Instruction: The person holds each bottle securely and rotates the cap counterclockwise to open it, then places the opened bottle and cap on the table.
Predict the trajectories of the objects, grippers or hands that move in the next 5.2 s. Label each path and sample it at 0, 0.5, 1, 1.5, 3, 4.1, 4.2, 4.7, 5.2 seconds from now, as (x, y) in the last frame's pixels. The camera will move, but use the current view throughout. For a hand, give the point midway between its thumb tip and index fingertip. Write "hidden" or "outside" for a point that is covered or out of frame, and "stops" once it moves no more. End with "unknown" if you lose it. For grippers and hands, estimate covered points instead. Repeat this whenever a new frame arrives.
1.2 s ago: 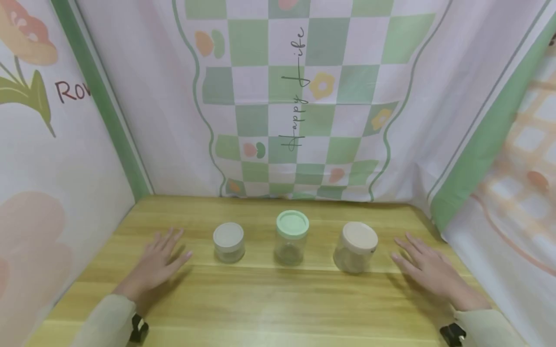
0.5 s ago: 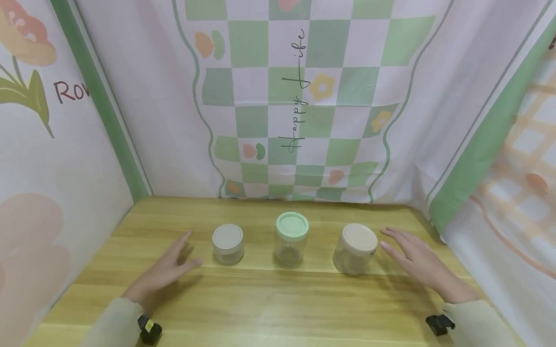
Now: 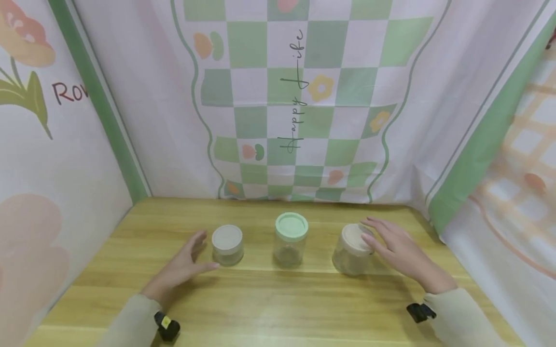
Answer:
left hand: (222, 246) (233, 245) stops
right hand: (374, 229) (356, 221) (326, 216) (287, 218) (234, 233) (231, 236) (232, 236) (233, 239) (229, 232)

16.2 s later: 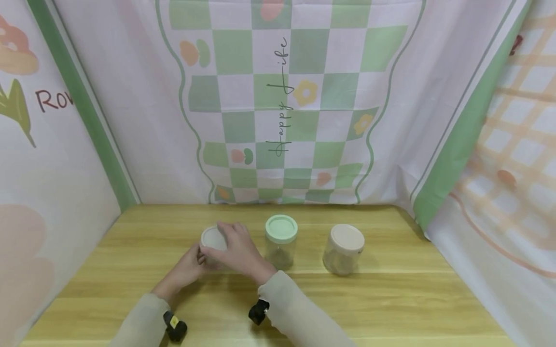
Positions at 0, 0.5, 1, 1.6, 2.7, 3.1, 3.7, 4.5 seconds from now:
grayish-white jar lid: (215, 239) (217, 247) (217, 261) (217, 295) (216, 304) (216, 303) (216, 303) hidden
left hand: (228, 249) (226, 253) (224, 253) (227, 253) (228, 255) (231, 252) (247, 234) (289, 236)
right hand: (221, 233) (223, 241) (221, 260) (229, 294) (231, 302) (237, 292) (262, 250) (287, 226)

